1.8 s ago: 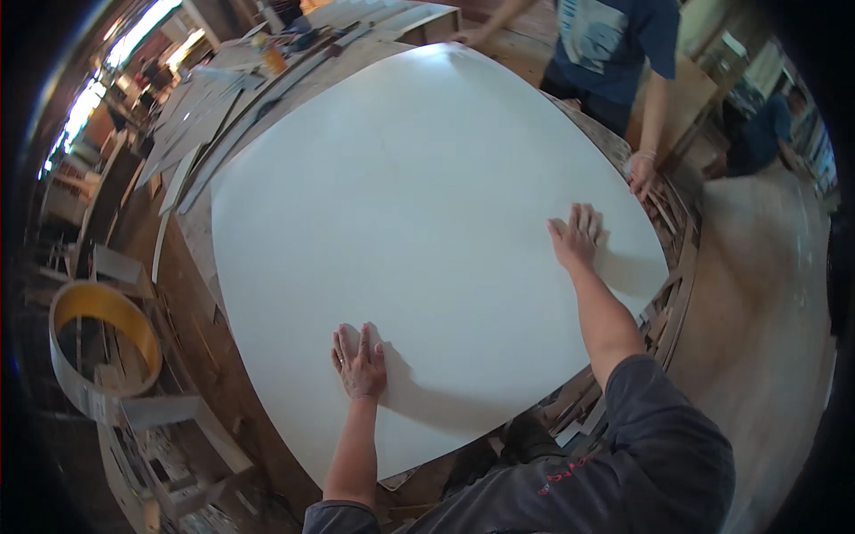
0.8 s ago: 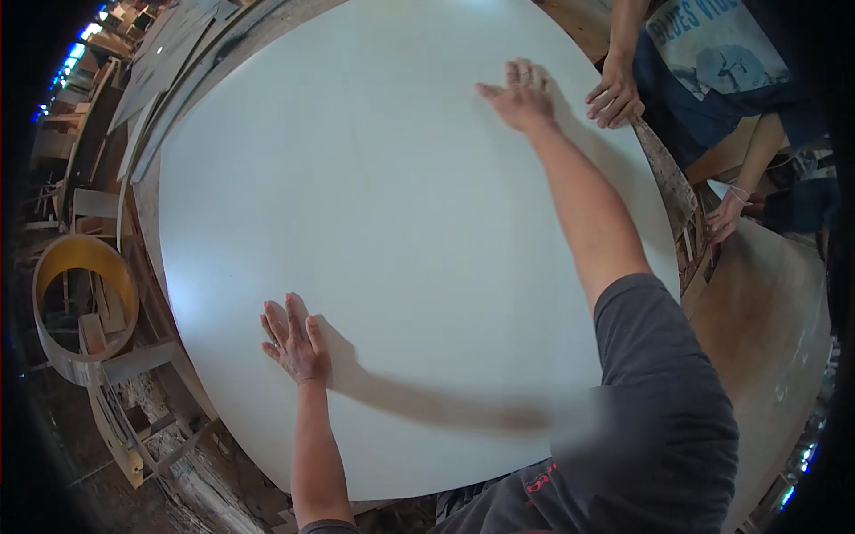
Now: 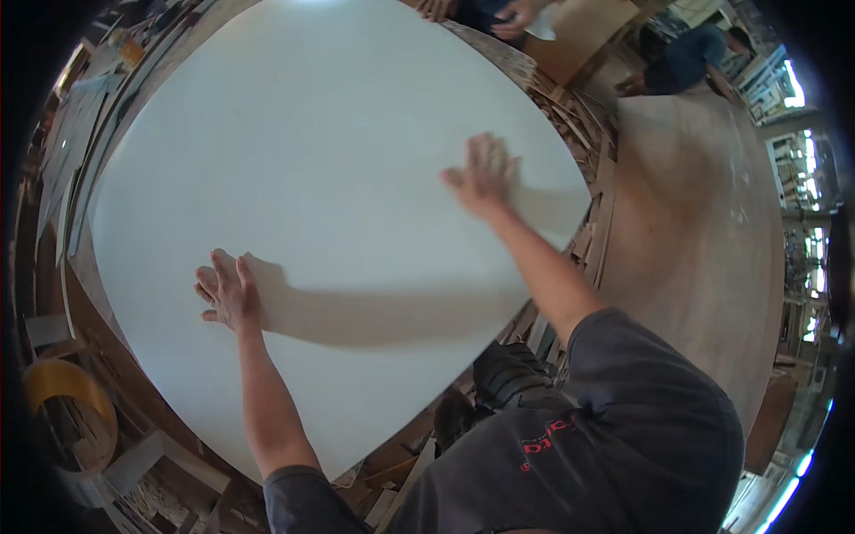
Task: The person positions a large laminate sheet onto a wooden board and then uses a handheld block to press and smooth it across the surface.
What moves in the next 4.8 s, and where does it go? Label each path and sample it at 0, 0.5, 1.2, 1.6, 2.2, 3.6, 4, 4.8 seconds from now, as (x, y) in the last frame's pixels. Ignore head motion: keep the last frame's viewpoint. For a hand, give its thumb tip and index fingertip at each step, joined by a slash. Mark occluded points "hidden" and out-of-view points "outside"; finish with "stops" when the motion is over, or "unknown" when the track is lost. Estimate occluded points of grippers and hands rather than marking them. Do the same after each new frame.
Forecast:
left hand: (240, 260)/(215, 253) (283, 354)/(251, 349) (280, 290)/(241, 290) (276, 287)/(238, 288) (325, 415)/(294, 407) (394, 508)/(409, 498) outside outside
right hand: (443, 176)/(472, 139) (459, 218)/(482, 182) (264, 128)/(276, 88) (256, 233)/(247, 190) (510, 321)/(517, 286) (297, 499)/(287, 488) (298, 517)/(290, 507) (160, 460)/(156, 451)

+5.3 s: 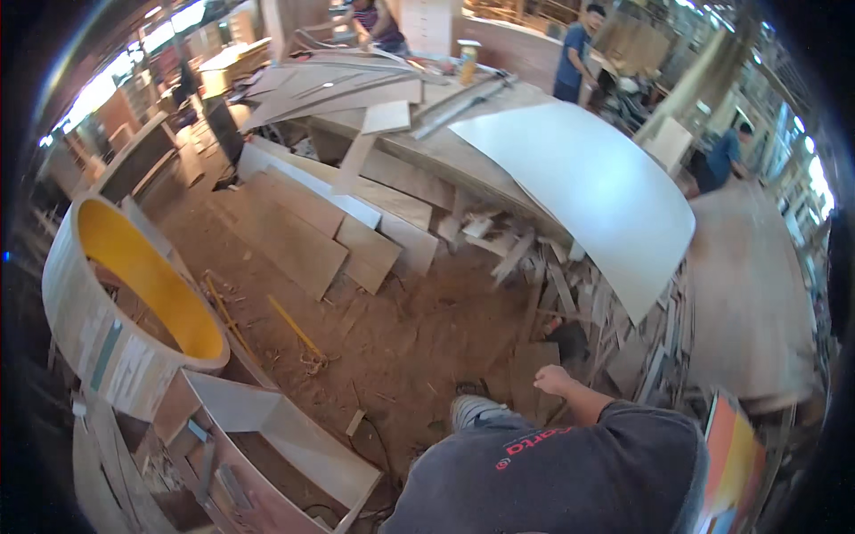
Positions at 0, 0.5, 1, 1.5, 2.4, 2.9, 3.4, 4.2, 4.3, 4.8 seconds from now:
cloth-wrapped pressing block: (234, 487) (234, 487) (381, 381) (546, 251) (567, 207) (623, 163) (577, 190) (575, 179) (589, 170) (579, 184)
left hand: (271, 491)/(265, 496) (235, 491)/(228, 495) (388, 388)/(374, 384) (525, 254)/(534, 268) (534, 180)/(530, 167) (534, 185)/(528, 168) (533, 175)/(531, 169) (521, 168)/(520, 157) stops
right hand: (535, 390)/(539, 383) (534, 443)/(537, 439) (516, 330)/(505, 322) (541, 258)/(530, 251) (566, 211)/(565, 205) (621, 168)/(622, 163) (578, 197)/(576, 191) (574, 184)/(573, 179) (588, 172)/(590, 170) (572, 184)/(573, 182)

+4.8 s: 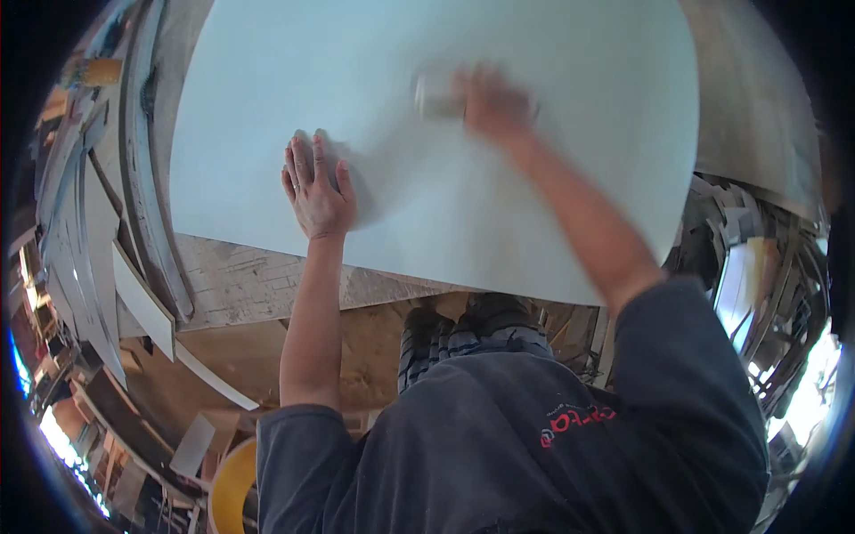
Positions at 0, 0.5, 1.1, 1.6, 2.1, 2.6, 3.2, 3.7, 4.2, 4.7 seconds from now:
cloth-wrapped pressing block: (474, 100) (570, 253) (593, 187) (566, 172) (562, 178) (565, 175) (589, 168) (549, 118) (536, 147) (536, 147)
left hand: (335, 169)/(309, 144) (449, 133)/(396, 93) (459, 120)/(376, 90) (454, 116)/(375, 91) (448, 124)/(371, 93) (434, 109)/(388, 90) (496, 153)/(437, 115) (466, 144)/(410, 113) unknown
right hand: (455, 100)/(448, 78) (576, 274)/(578, 247) (602, 205)/(596, 176) (584, 190)/(574, 161) (581, 193)/(567, 164) (585, 192)/(570, 164) (602, 188)/(591, 160) (564, 142)/(551, 104) (437, 117)/(439, 43) (432, 121)/(432, 39)

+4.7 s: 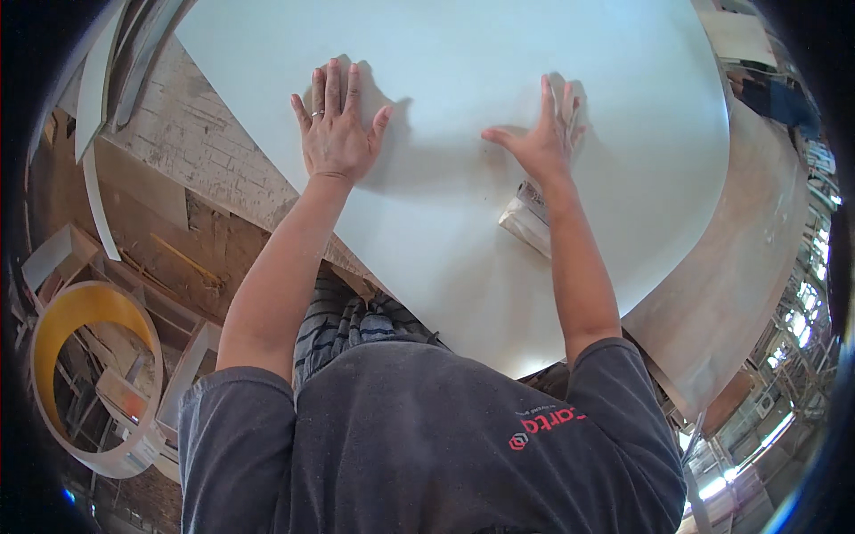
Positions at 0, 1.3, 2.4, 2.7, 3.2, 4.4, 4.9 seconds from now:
cloth-wrapped pressing block: (532, 224) (532, 224) (459, 225) (606, 44) (517, 99) (558, 216) (433, 311)
right hand: (480, 134)/(546, 78) (416, 137)/(444, 76) (439, 230)/(453, 197) (601, 43)/(604, 38) (508, 96)/(515, 80) (558, 213)/(566, 200) (419, 308)/(440, 287)

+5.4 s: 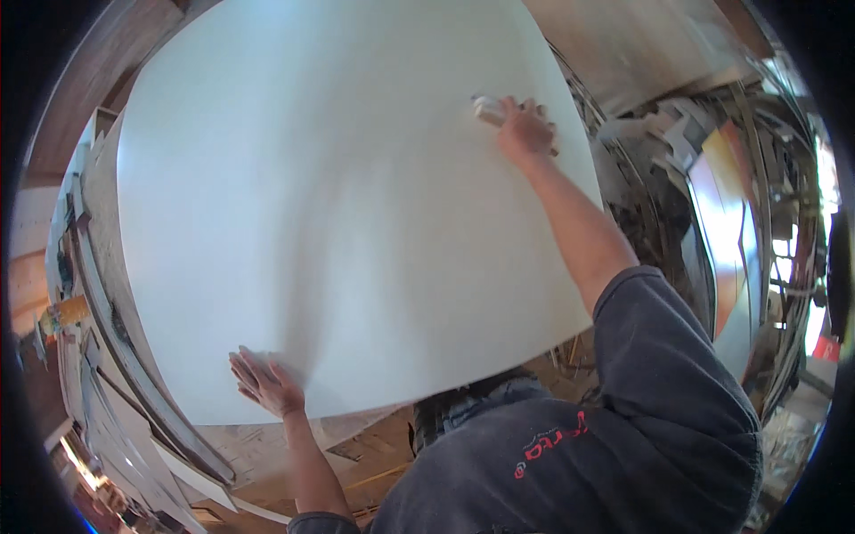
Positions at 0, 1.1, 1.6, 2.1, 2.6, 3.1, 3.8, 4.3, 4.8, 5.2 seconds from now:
large white laminate sheet on board: (341, 180) (341, 180) (341, 180) (341, 180) (333, 135) (328, 137) (327, 164) (341, 165) (337, 193) (338, 206)
cloth-wrapped pressing block: (512, 123) (304, 234) (222, 130) (406, 384) (545, 354) (551, 345) (576, 334) (598, 321) (614, 264) (615, 278)
left hand: (270, 357)/(240, 348) (241, 353)/(212, 354) (243, 353)/(211, 353) (238, 344)/(208, 345) (377, 399)/(383, 405) (391, 377)/(407, 375) (385, 384)/(388, 378) (423, 402)/(428, 399) (464, 375)/(473, 369) (346, 435)/(349, 417)
right hand: (511, 123)/(509, 103) (300, 240)/(283, 227) (223, 136)/(212, 127) (409, 393)/(387, 382) (554, 360)/(533, 354) (560, 347)/(539, 343) (589, 336)/(566, 329) (605, 319)/(595, 313) (621, 260)/(612, 252) (618, 271)/(604, 259)

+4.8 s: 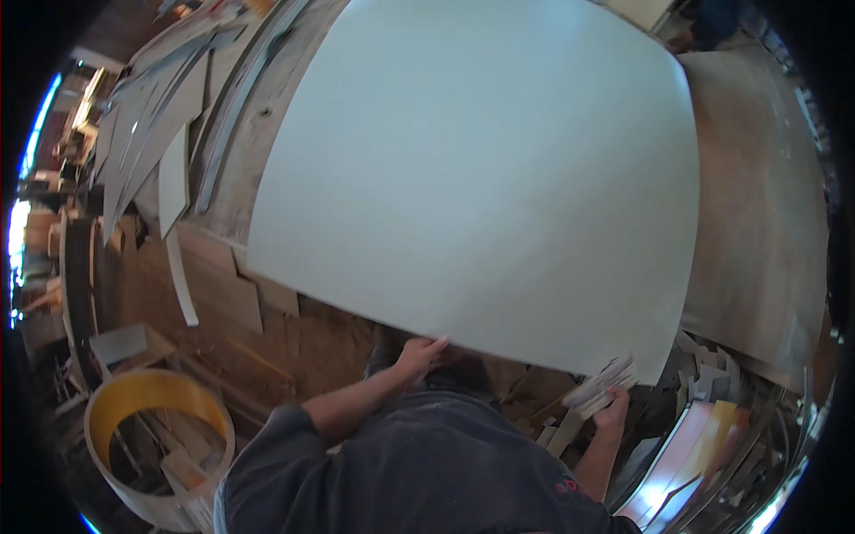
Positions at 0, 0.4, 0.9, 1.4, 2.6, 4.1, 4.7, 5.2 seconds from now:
large white laminate sheet on board: (488, 160) (471, 169) (481, 162) (464, 168) (431, 150) (453, 145) stops
cloth-wrapped pressing block: (601, 387) (596, 393) (555, 393) (465, 286) (346, 43) (435, 84) (464, 168) (428, 205)
left hand: (448, 338)/(453, 343) (320, 282)/(335, 277) (335, 268)/(337, 265) (353, 284)/(359, 283) (344, 294)/(354, 296) (406, 184)/(381, 152) (383, 173)/(375, 145) (312, 205)/(297, 180)
right hand: (609, 389)/(607, 380) (603, 389)/(601, 374) (559, 393)/(553, 376) (476, 302)/(467, 274) (338, 51)/(331, 41) (430, 86)/(424, 76) (456, 168)/(446, 152) (421, 207)/(410, 194)

